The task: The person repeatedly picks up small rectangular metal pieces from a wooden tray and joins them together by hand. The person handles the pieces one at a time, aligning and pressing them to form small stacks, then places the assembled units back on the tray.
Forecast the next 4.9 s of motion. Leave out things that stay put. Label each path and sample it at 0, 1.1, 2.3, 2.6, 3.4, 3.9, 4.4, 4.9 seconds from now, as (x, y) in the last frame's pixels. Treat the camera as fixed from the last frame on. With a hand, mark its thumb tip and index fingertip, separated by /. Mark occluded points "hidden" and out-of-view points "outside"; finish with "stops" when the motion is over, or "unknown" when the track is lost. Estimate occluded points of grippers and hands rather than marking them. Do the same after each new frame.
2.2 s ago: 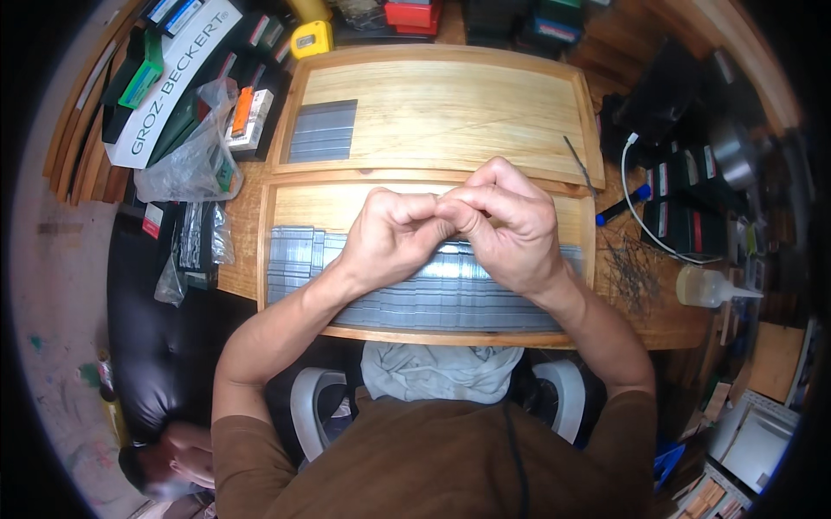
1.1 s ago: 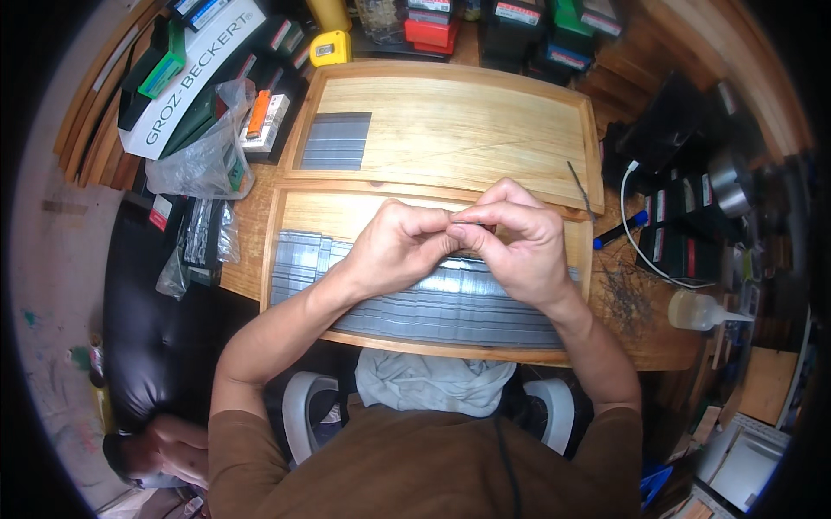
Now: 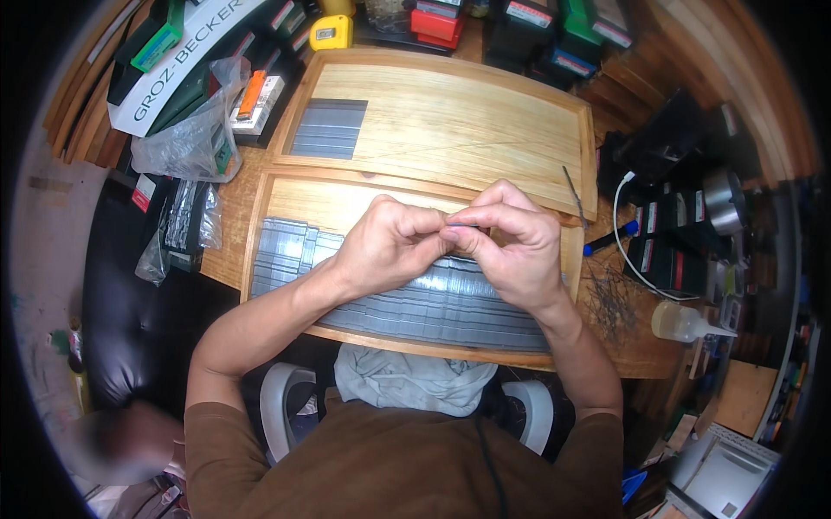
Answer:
stack of thin gray metal needles: (458, 226) (423, 379) (423, 377) (443, 387) (439, 393) (433, 393) (423, 395) (429, 377)
left hand: (454, 241)/(461, 237) (428, 394)/(439, 382) (426, 383)/(433, 365) (448, 392)/(450, 389) (442, 413)/(452, 399) (437, 407)/(445, 398) (430, 406)/(438, 401) (434, 405)/(441, 390)
right hand: (448, 234)/(447, 221) (431, 416)/(421, 413) (423, 414)/(418, 410) (422, 424)/(421, 418) (435, 407)/(432, 407) (433, 403)/(428, 402) (430, 404)/(425, 403) (421, 419)/(421, 415)

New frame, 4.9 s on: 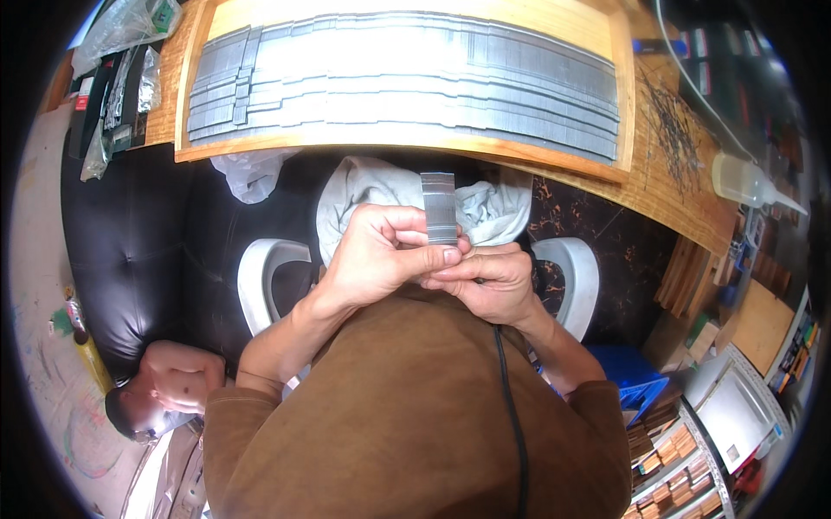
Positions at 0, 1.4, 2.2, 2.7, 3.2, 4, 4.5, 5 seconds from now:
stack of thin gray metal needles: (440, 215) (481, 208) (462, 235) (462, 247) (460, 251) (460, 254) (464, 98) outside
left hand: (450, 255)/(458, 234) (499, 212)/(497, 208) (470, 247)/(476, 245) (470, 256)/(479, 254) (473, 257)/(485, 248) (473, 252)/(486, 244) (479, 29)/outside outside
right hand: (434, 280)/(434, 274) (456, 269)/(457, 257) (466, 224)/(464, 224) (458, 217)/(457, 221) (481, 219)/(465, 220) (480, 213)/(469, 214) (480, 2)/outside outside

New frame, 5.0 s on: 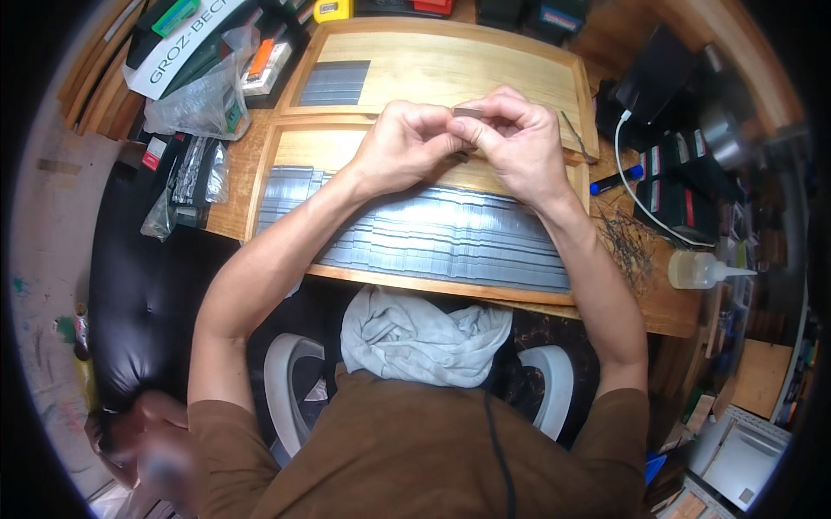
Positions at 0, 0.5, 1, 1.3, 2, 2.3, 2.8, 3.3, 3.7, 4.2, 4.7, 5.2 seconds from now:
stack of thin gray metal needles: (466, 125) (448, 362) (450, 339) (458, 327) (471, 138) (471, 165) (466, 188) (466, 187) (467, 187) (467, 188) (469, 187) (488, 249)
left hand: (469, 139)/(475, 137) (463, 355)/(471, 357) (460, 333)/(463, 339) (464, 341)/(473, 341) (468, 152)/(479, 145) (488, 161)/(494, 166) (484, 184)/(484, 195) (482, 183)/(486, 192) (482, 184)/(489, 189) (481, 186)/(488, 190) (481, 185)/(489, 188) (489, 267)/(500, 266)
right hand: (453, 124)/(455, 119) (457, 349)/(446, 331) (456, 319)/(450, 320) (459, 327)/(451, 319) (465, 140)/(460, 125) (467, 138)/(460, 133) (468, 164)/(463, 144) (468, 168)/(464, 148) (469, 168)/(467, 146) (469, 169)/(467, 147) (469, 168)/(468, 148) (483, 248)/(480, 209)

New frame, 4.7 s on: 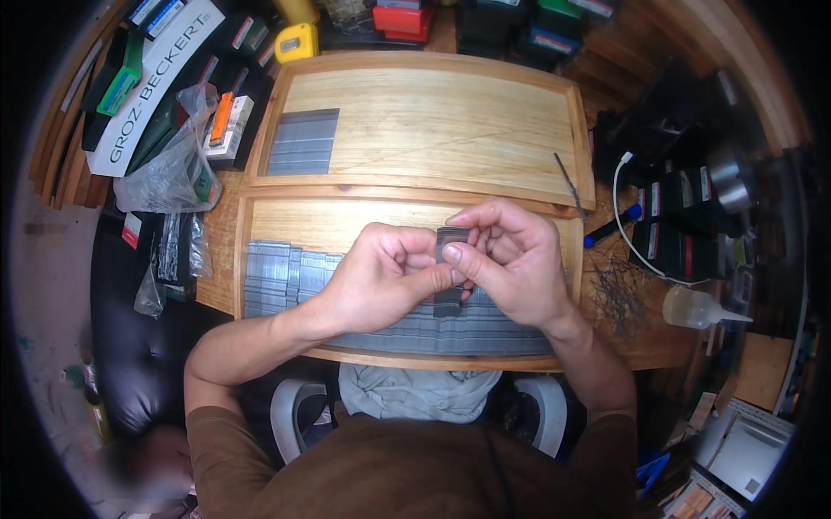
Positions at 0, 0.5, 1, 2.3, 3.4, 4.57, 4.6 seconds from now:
stack of thin gray metal needles: (449, 271) (466, 359) (447, 392) (429, 411) (429, 416) (435, 394) (435, 394)
left hand: (462, 269)/(472, 268) (467, 379)/(479, 370) (458, 382)/(465, 384) (437, 409)/(448, 404) (438, 411)/(446, 407) (448, 384)/(453, 384) (448, 385)/(453, 384)
right hand: (448, 251)/(447, 225) (461, 359)/(457, 321) (456, 369)/(444, 367) (434, 398)/(424, 386) (432, 399)/(423, 390) (444, 371)/(436, 373) (444, 371)/(436, 373)

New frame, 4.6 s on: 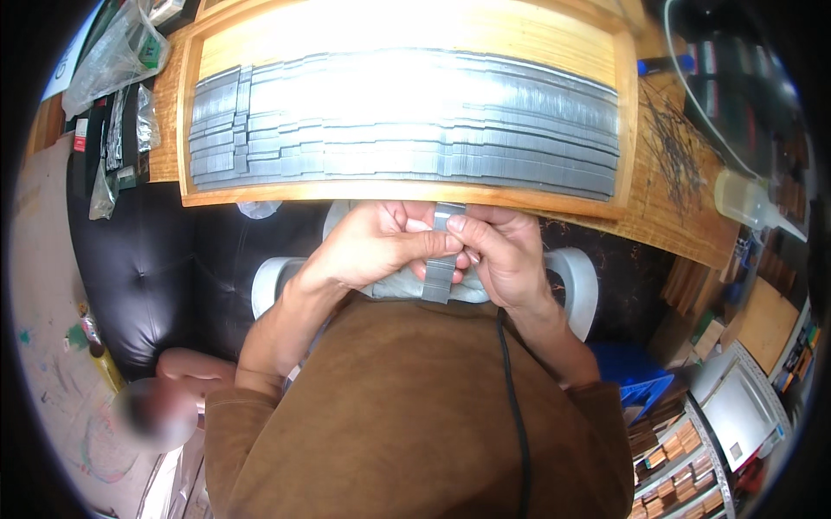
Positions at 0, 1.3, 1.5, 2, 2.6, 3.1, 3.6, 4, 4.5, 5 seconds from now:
stack of thin gray metal needles: (443, 253) (434, 278) (433, 278) (434, 281) (437, 277) (438, 277) (439, 281) (439, 282) (441, 281) hidden
left hand: (460, 238)/(468, 239) (449, 269)/(460, 266) (447, 270)/(459, 266) (449, 272)/(461, 270) (450, 273)/(460, 266) (448, 275)/(457, 266) (451, 280)/(460, 270) (450, 280)/(460, 271) (451, 279)/(459, 270) (442, 280)/(453, 234)
right hand: (455, 221)/(444, 224) (447, 250)/(437, 246) (445, 251)/(435, 246) (445, 252)/(436, 249) (444, 250)/(435, 245) (440, 251)/(430, 229) (435, 252)/(429, 230) (435, 251)/(430, 230) (436, 251)/(432, 231) (434, 295)/(430, 275)

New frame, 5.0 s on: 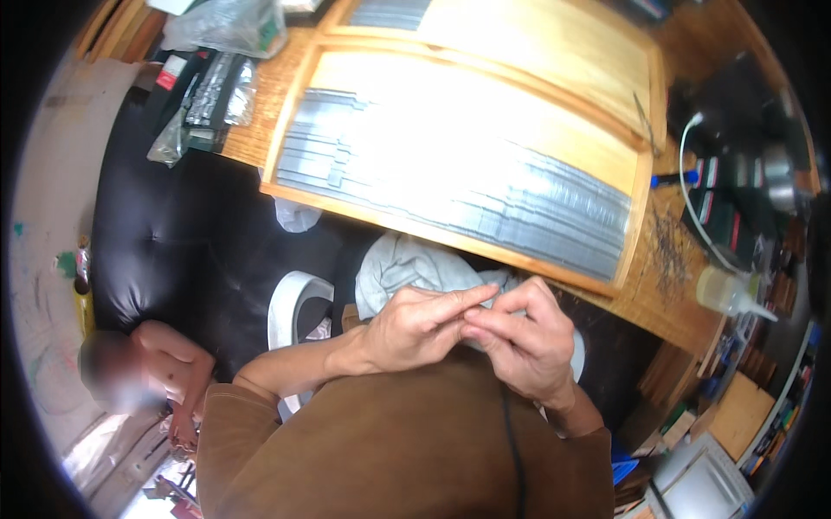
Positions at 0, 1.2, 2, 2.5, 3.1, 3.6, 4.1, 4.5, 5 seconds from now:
stack of thin gray metal needles: (344, 143) (344, 143) (344, 143) (344, 143) (333, 139) (316, 143) (422, 271) (491, 302) (496, 295)
left hand: (471, 321)/(493, 284) (444, 74)/(453, 45) (442, 57)/(446, 37) (359, 202)/(345, 179) (361, 206)/(345, 184) (338, 151)/(348, 130) (429, 260)/(434, 247) (500, 301)/(498, 297) (505, 303)/(504, 296)
right hand: (468, 329)/(473, 310) outside outside/(401, 5) (385, 91)/(381, 87) (350, 93)/(365, 95) (311, 128)/(319, 111) (435, 343)/(427, 333) (465, 350)/(467, 339) (468, 336)/(470, 325)

